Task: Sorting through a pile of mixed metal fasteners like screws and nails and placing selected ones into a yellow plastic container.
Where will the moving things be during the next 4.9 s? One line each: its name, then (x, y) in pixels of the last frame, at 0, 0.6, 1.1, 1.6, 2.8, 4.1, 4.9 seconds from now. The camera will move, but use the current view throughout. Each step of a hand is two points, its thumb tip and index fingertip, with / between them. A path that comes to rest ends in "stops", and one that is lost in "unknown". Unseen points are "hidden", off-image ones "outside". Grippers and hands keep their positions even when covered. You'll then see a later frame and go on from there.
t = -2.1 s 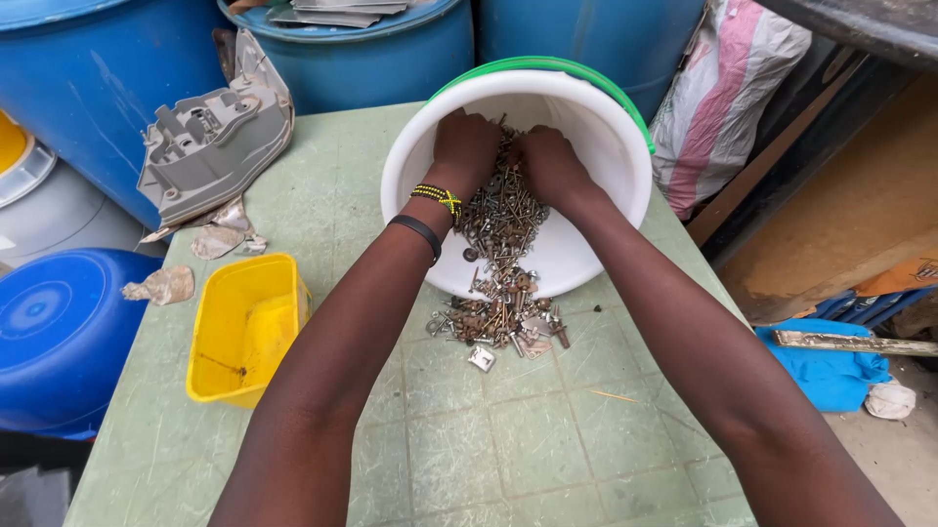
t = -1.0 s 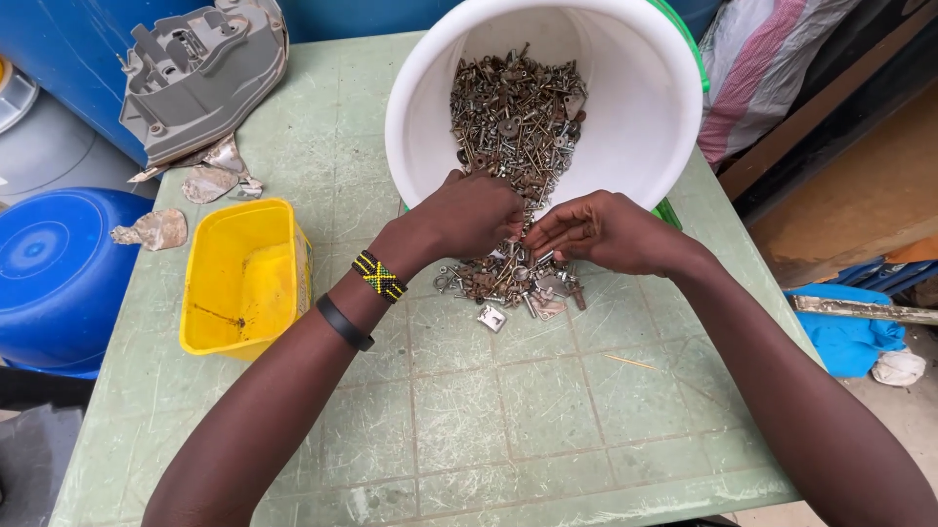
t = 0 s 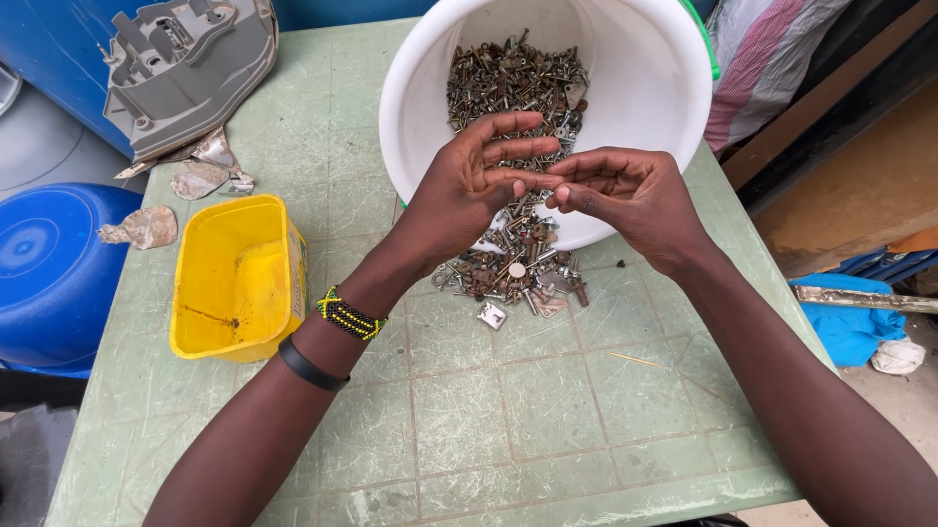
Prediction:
white plastic bucket with green handle: (547, 108) (547, 108) (547, 108) (547, 108) (547, 108) (567, 109) (572, 106)
pile of mixed metal fasteners: (517, 149) (517, 149) (514, 162) (515, 163) (516, 169) (510, 161) (509, 159)
left hand: (518, 190)/(538, 116) (494, 187)/(520, 123) (464, 198)/(473, 191) (466, 216)/(485, 206) (475, 268)/(505, 279) (602, 427)/(597, 426) (595, 421)/(592, 424)
right hand: (558, 197)/(551, 170) (571, 174)/(557, 168) (552, 196)/(526, 169) (542, 210)/(514, 193) (550, 277)/(531, 262) (490, 87)/(502, 46) (498, 91)/(498, 83)

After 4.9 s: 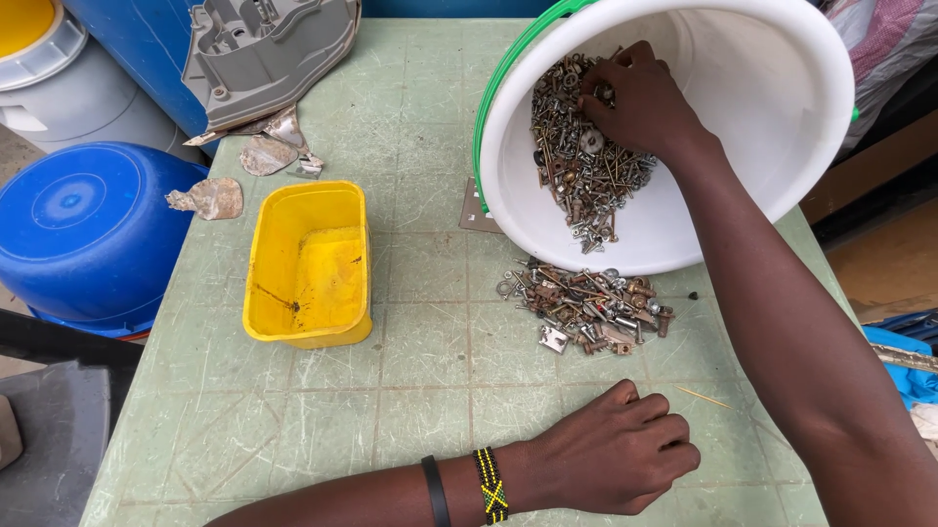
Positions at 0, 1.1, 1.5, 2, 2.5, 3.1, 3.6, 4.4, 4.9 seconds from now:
white plastic bucket with green handle: (663, 126) (659, 126) (651, 132) (651, 132) (651, 132) (651, 132) (643, 126) (656, 77) (666, 73)
pile of mixed metal fasteners: (589, 173) (587, 170) (604, 161) (601, 195) (595, 190) (667, 180) (615, 170) (623, 155) (620, 171)
left hand: (665, 457)/(663, 459) (668, 461)/(666, 460) (631, 288)/(640, 289) (613, 106)/(614, 83) (584, 95)/(582, 85) (686, 25)/outside (562, 84)/(525, 84) (535, 62)/(503, 99) (545, 62)/(510, 99)
right hand: (585, 102)/(585, 93) (614, 164)/(594, 147) (629, 234)/(600, 219) (651, 159)/(631, 115) (634, 167)/(629, 110) (866, 71)/(921, 60) (752, 59)/(806, 83) (798, 37)/(838, 86) (806, 32)/(843, 82)

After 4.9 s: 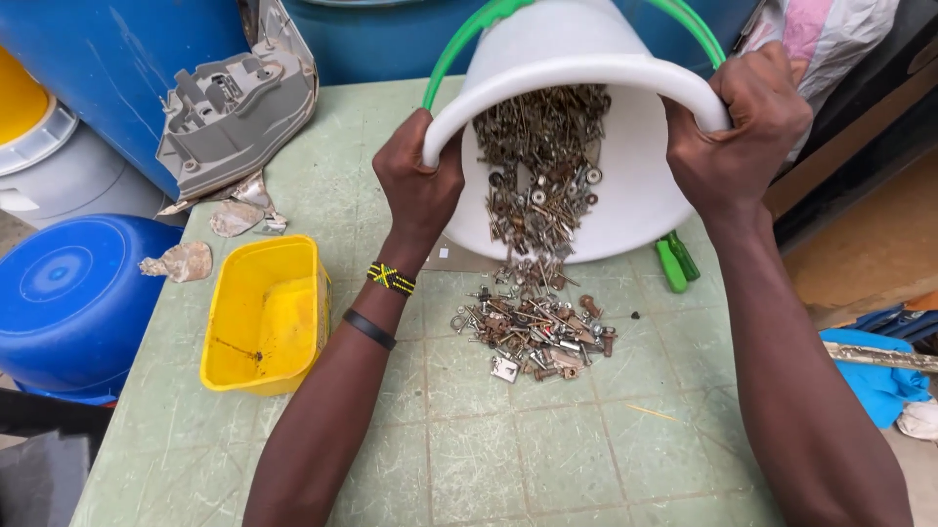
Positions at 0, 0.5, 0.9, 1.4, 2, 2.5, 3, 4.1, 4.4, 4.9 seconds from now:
white plastic bucket with green handle: (572, 120) (588, 123) (590, 115) (595, 117) (594, 114) (601, 109) (595, 106) (589, 130) (588, 124) (588, 136)
pile of mixed metal fasteners: (539, 208) (550, 219) (553, 222) (552, 236) (550, 244) (554, 249) (544, 263) (544, 284) stops
left hand: (460, 121)/(434, 154) (475, 129)/(448, 158) (469, 128)/(443, 163) (473, 129)/(445, 165) (476, 138)/(460, 166) (472, 143)/(463, 167) (466, 144)/(449, 177) (471, 142)/(452, 178) (477, 145)/(456, 181) (461, 142)/(444, 174)
right hand: (679, 79)/(714, 118) (696, 77)/(748, 123) (714, 73)/(762, 127) (721, 75)/(763, 124) (708, 75)/(756, 123) (729, 81)/(768, 128) (726, 88)/(772, 138) (693, 100)/(735, 130) (705, 105)/(753, 142) unknown

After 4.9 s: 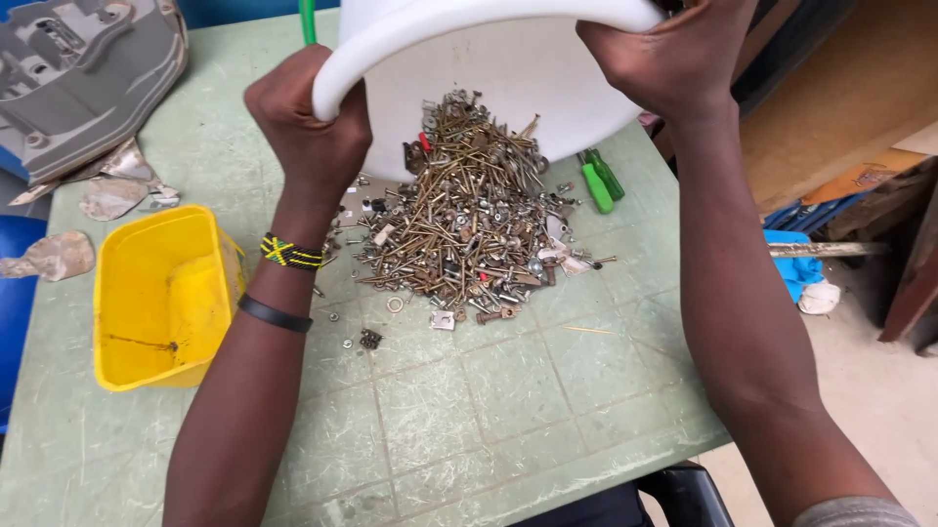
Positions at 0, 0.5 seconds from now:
white plastic bucket with green handle: (491, 47) (481, 23)

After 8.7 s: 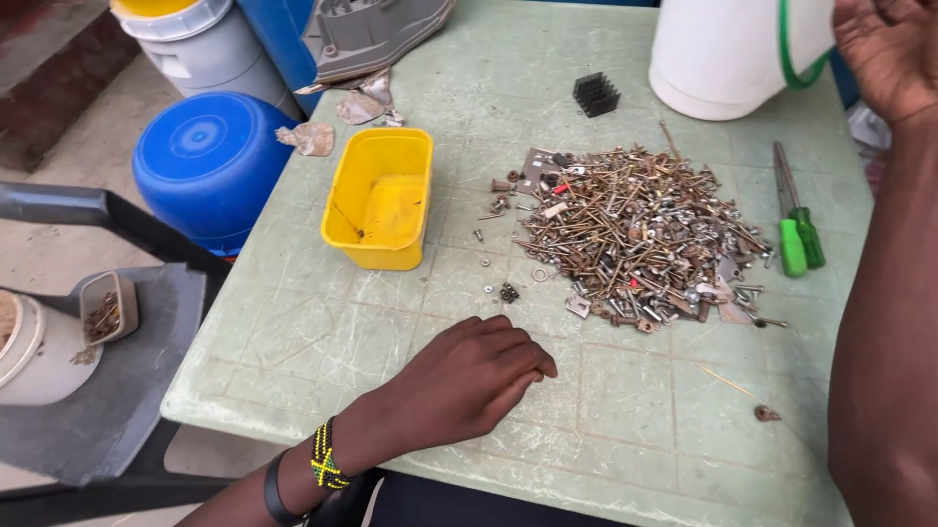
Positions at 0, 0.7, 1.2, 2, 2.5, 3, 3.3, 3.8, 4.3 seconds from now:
yellow plastic container: (378, 198) (390, 196) (433, 262) (410, 270) (431, 271) (467, 285) (500, 292) stops
left hand: (536, 375)/(548, 375) (429, 276)/(417, 245) (471, 349)/(465, 318) (374, 288)/(369, 245) (373, 289)/(371, 240) (412, 294)/(412, 248) (451, 246)/(448, 203) (623, 217)/(642, 186) (631, 206)/(642, 180)
right hand: outside (711, 225)/(702, 194) (617, 308)/(608, 281) (535, 294)/(513, 271) (493, 269)/(502, 263) (539, 289)/(525, 278) (567, 301)/(573, 295) (642, 226)/(637, 190) (677, 213)/(674, 200)

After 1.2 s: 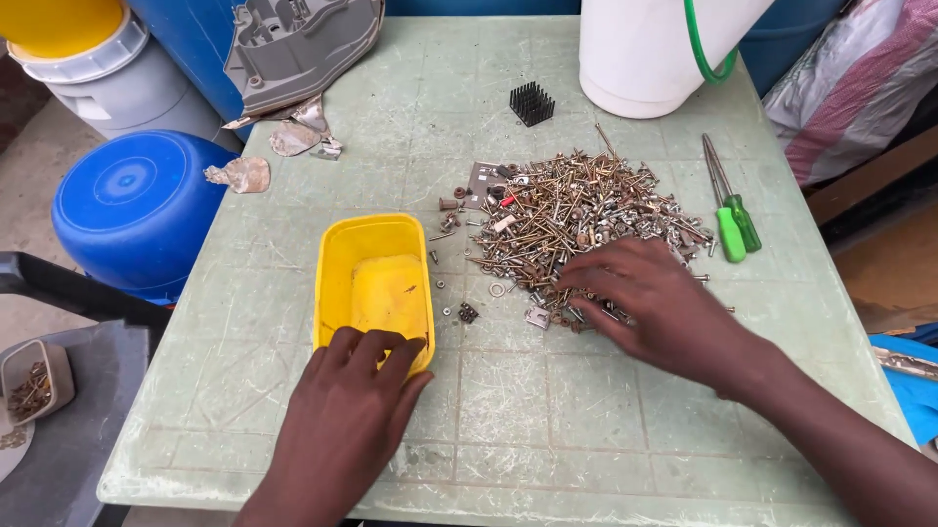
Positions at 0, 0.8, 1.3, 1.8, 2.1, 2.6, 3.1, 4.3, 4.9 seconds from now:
yellow plastic container: (374, 293) (351, 304) (373, 302) (413, 312) (448, 314) (448, 314) (448, 314) (484, 335) (485, 348)
left hand: (426, 376)/(417, 344) (315, 328)/(307, 281) (314, 328)/(308, 276) (357, 328)/(354, 279) (389, 276)/(382, 231) (563, 222)/(578, 189) (571, 209)/(578, 183) (455, 258)/(450, 249) (542, 235)/(546, 212)
right hand: (566, 314)/(555, 289) (489, 308)/(465, 287) (444, 287)/(452, 281) (492, 302)/(477, 293) (519, 312)/(525, 305) (582, 229)/(574, 194) (612, 213)/(608, 201) (601, 221)/(596, 208) (599, 223)/(595, 214)

